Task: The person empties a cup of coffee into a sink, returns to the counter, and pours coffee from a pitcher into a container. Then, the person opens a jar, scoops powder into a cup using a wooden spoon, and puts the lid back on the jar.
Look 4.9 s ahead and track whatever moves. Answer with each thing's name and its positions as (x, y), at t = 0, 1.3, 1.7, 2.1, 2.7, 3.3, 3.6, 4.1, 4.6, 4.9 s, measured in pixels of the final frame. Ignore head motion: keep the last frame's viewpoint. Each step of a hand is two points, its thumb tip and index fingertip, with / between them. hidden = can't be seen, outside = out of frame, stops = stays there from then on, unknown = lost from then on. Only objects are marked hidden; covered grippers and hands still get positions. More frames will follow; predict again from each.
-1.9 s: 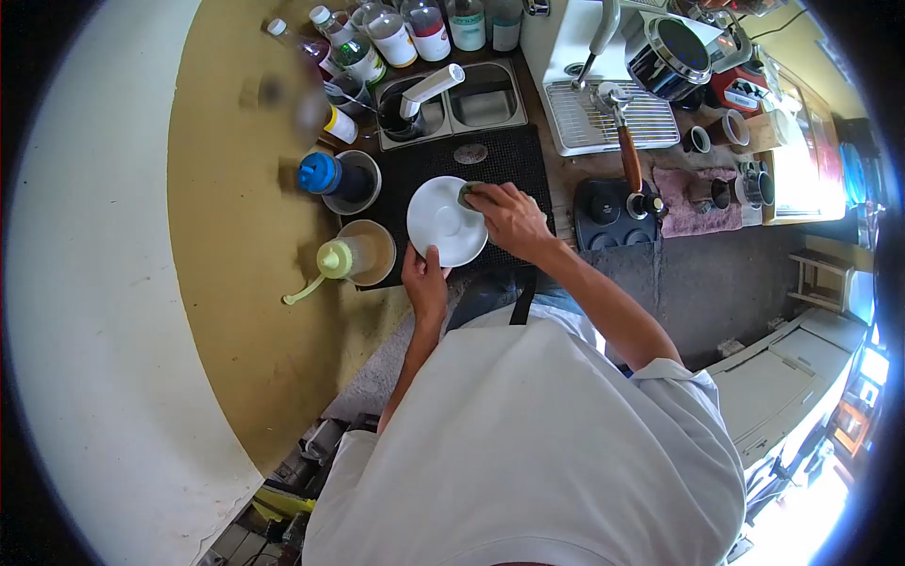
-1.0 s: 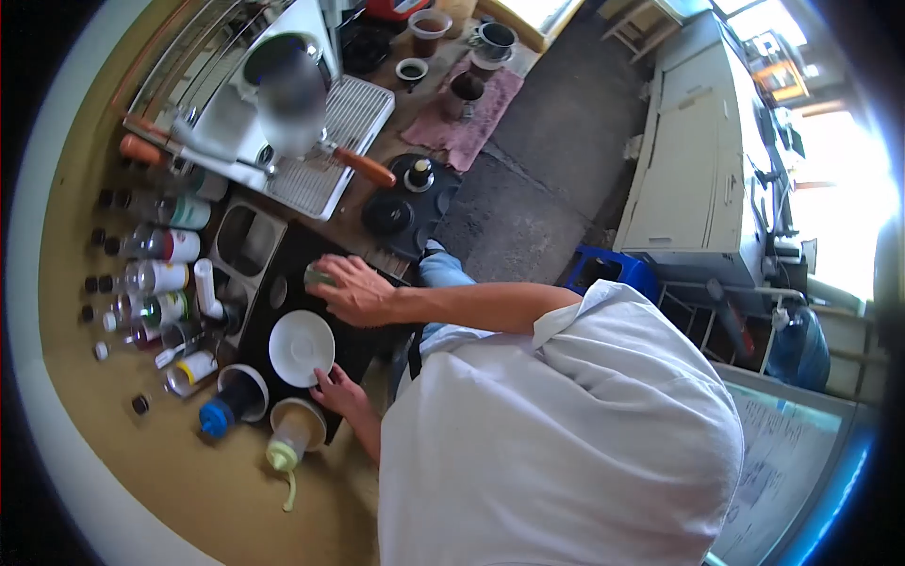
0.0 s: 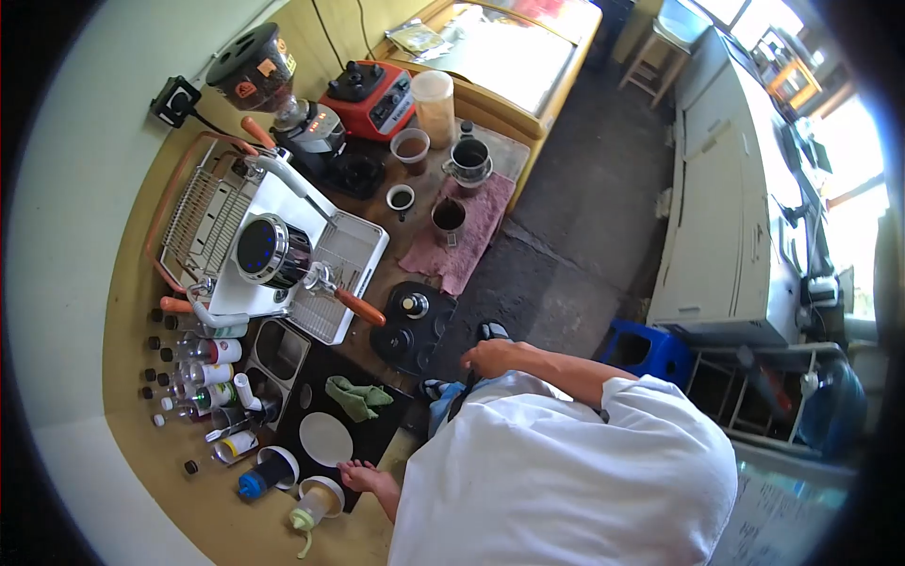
left hand: (338, 461)/(342, 462) (432, 403)/(430, 404) (439, 400)/(436, 406) (478, 331)/(472, 337) (488, 239)/(485, 244) (433, 210)/(428, 215) (425, 208)/(421, 212) (443, 227)/(438, 232) (477, 224)/(471, 230) (490, 220)/(484, 226)
right hand: (481, 369)/(466, 369) (529, 294)/(525, 293) (529, 299)/(534, 297) (556, 251)/(565, 257) (585, 215)/(582, 218) (564, 191)/(560, 191) (524, 144)/(521, 142) (477, 138)/(469, 114) (471, 138)/(455, 122) (481, 130)/(465, 112)

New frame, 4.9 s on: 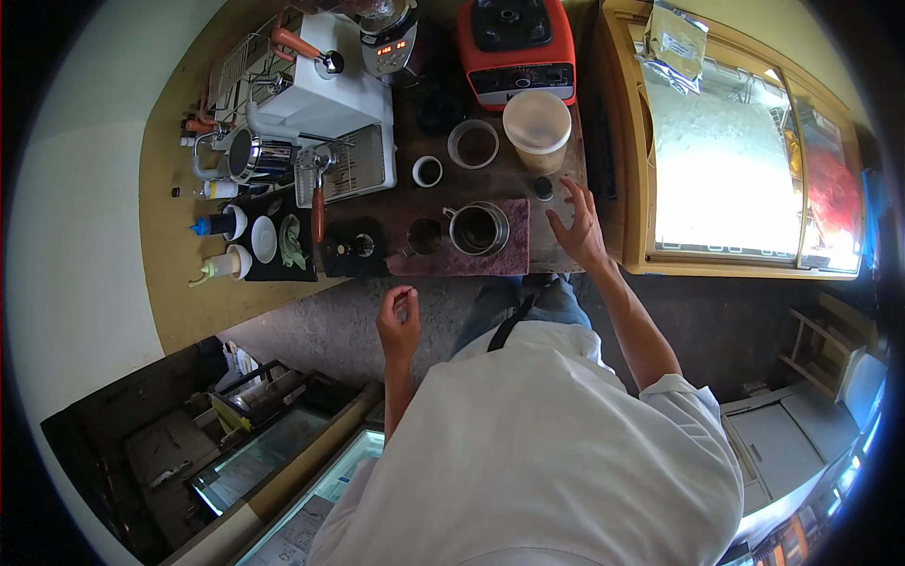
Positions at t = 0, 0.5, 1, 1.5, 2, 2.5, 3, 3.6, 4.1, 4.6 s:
small coffee cup with white rim: (427, 171) (427, 171) (427, 171) (427, 171) (427, 171) (427, 171) (429, 171) (426, 176) (400, 181) (365, 204)
left hand: (414, 293)/(410, 289) (413, 286)/(409, 283) (377, 244)/(374, 238) (388, 247)/(382, 234) (392, 254)/(386, 233) (407, 203)/(400, 186) (418, 186)/(422, 191) (415, 188)/(420, 194) (389, 195)/(397, 197) (355, 217)/(368, 217)
right hand: (553, 213)/(566, 179) (574, 233)/(575, 223) (570, 243)/(569, 233) (542, 250)/(543, 233) (534, 288)/(541, 273) (527, 368)/(538, 357) (517, 364)/(527, 354) (513, 365)/(525, 358) (525, 355)/(533, 345) (536, 325)/(538, 318)

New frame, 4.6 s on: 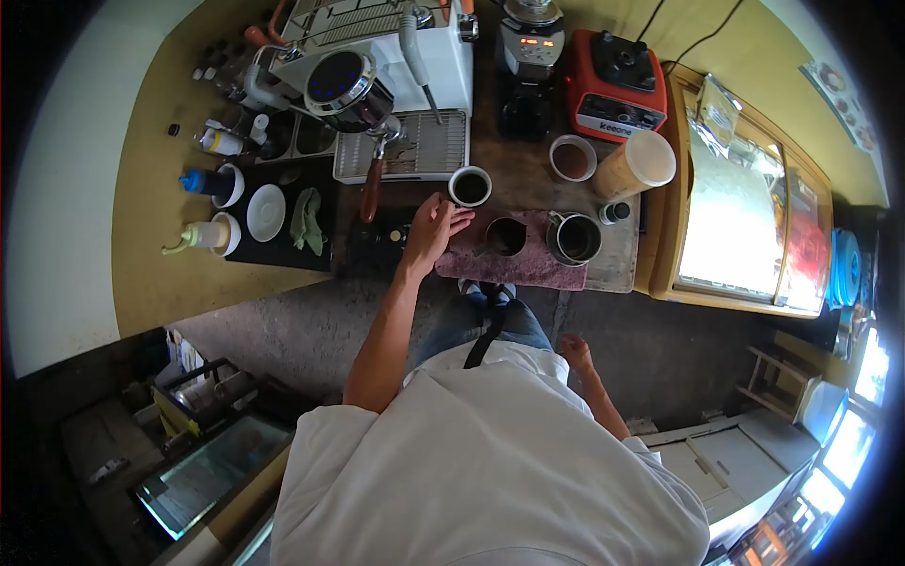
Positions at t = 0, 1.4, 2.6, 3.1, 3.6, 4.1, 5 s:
small coffee cup with white rim: (470, 187) (300, 272) (270, 273) (260, 274) (230, 319) (195, 366) (143, 278)
left hand: (451, 199)/(461, 203) (292, 281)/(303, 285) (265, 285)/(279, 287) (257, 287)/(268, 287) (229, 329)/(239, 330) (198, 375)/(205, 375) (142, 283)/(149, 284)
right hand: (562, 341)/(561, 335) (482, 334)/(487, 326) (435, 274)/(441, 279) (423, 257)/(429, 263) (378, 274)/(384, 280) (320, 317)/(323, 324) (251, 308)/(262, 307)

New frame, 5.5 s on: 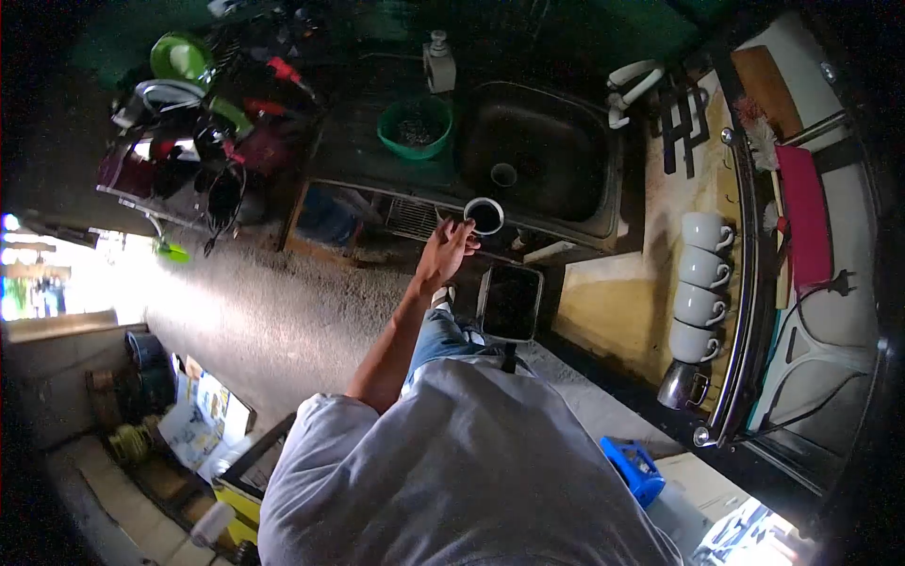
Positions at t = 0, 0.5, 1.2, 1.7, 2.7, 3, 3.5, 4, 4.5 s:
small coffee cup with white rim: (484, 216) (494, 157) (504, 137) (513, 136) (521, 130) (523, 133) (526, 138) (534, 137) (550, 217)
left hand: (468, 218)/(470, 228) (477, 155)/(477, 165) (484, 143)/(486, 137) (481, 138)/(491, 134) (517, 131)/(511, 125) (520, 135)/(515, 130) (520, 144)/(515, 141) (522, 136)/(523, 138) (535, 207)/(533, 211)
right hand: (548, 380)/(545, 377) (528, 373)/(525, 372) (526, 372)/(523, 373) (528, 372)/(526, 372) (510, 387)/(508, 388) (513, 385)/(511, 386) (505, 391)/(503, 391) (510, 389)/(508, 390) (536, 388)/(533, 388)

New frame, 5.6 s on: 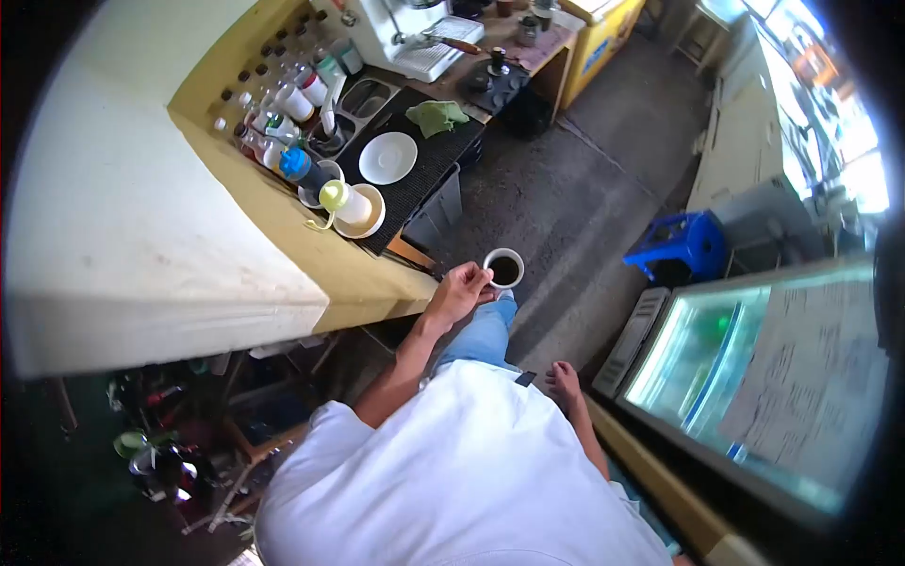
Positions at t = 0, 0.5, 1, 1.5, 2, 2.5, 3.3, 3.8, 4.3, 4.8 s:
small coffee cup with white rim: (503, 269) (452, 156) (414, 100) (408, 89) (438, 52) (483, 8) (492, 19) stops
left hand: (489, 271)/(489, 281) (444, 160)/(452, 168) (410, 104)/(420, 116) (408, 94)/(414, 102) (434, 54)/(438, 66) (477, 8)/(478, 19) (492, 21)/(498, 26) (492, 20)/(499, 28) (504, 3)/(499, 12) (453, 79)/(435, 83)
right hand: (552, 362)/(551, 363) (596, 291)/(592, 297) (613, 209)/(612, 216) (621, 150)/(621, 157) (615, 152)/(616, 159) (600, 122)/(601, 131) (609, 88)/(610, 94) (604, 85)/(604, 91) (597, 85)/(596, 91) (595, 93)/(590, 96)

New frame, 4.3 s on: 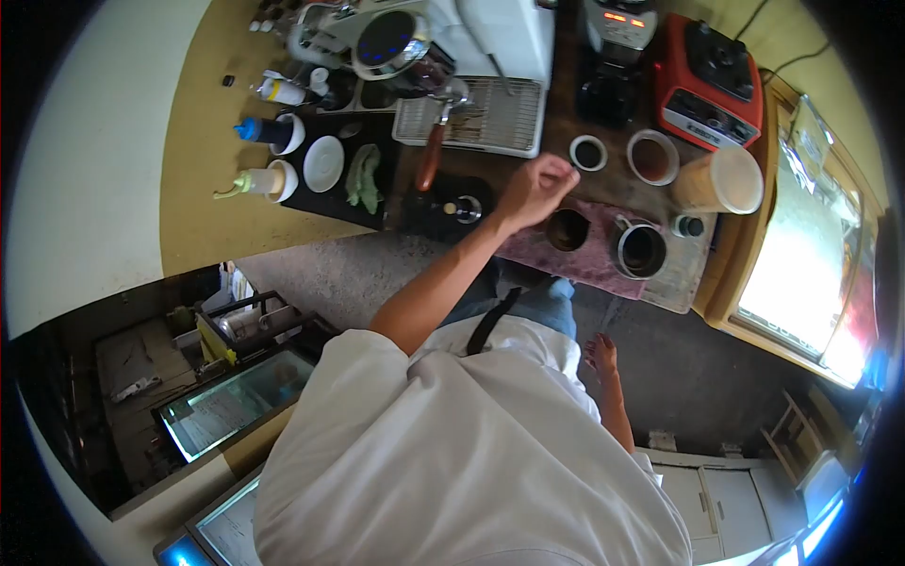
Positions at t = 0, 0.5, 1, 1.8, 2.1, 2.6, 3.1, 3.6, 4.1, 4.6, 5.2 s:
green cloth: (363, 177) (363, 177) (353, 181) (391, 209) (388, 225) (357, 226) (361, 171) (367, 177) stops
left hand: (576, 179)/(566, 174) (376, 185)/(360, 171) (344, 187)/(337, 172) (370, 201)/(399, 181) (367, 187)/(402, 200) (332, 189)/(332, 198) (368, 190)/(340, 162) (367, 187)/(359, 181) (612, 274)/(641, 226) (633, 281)/(655, 228) (565, 262)/(570, 196)
right hand: (596, 334)/(592, 332) (546, 339)/(549, 331) (488, 324)/(492, 324) (374, 254)/(366, 213) (377, 278)/(370, 232) (379, 267)/(382, 259) (469, 299)/(472, 280) (651, 328)/(664, 310) (636, 294)/(681, 267) (626, 278)/(664, 248) (651, 290)/(671, 256)

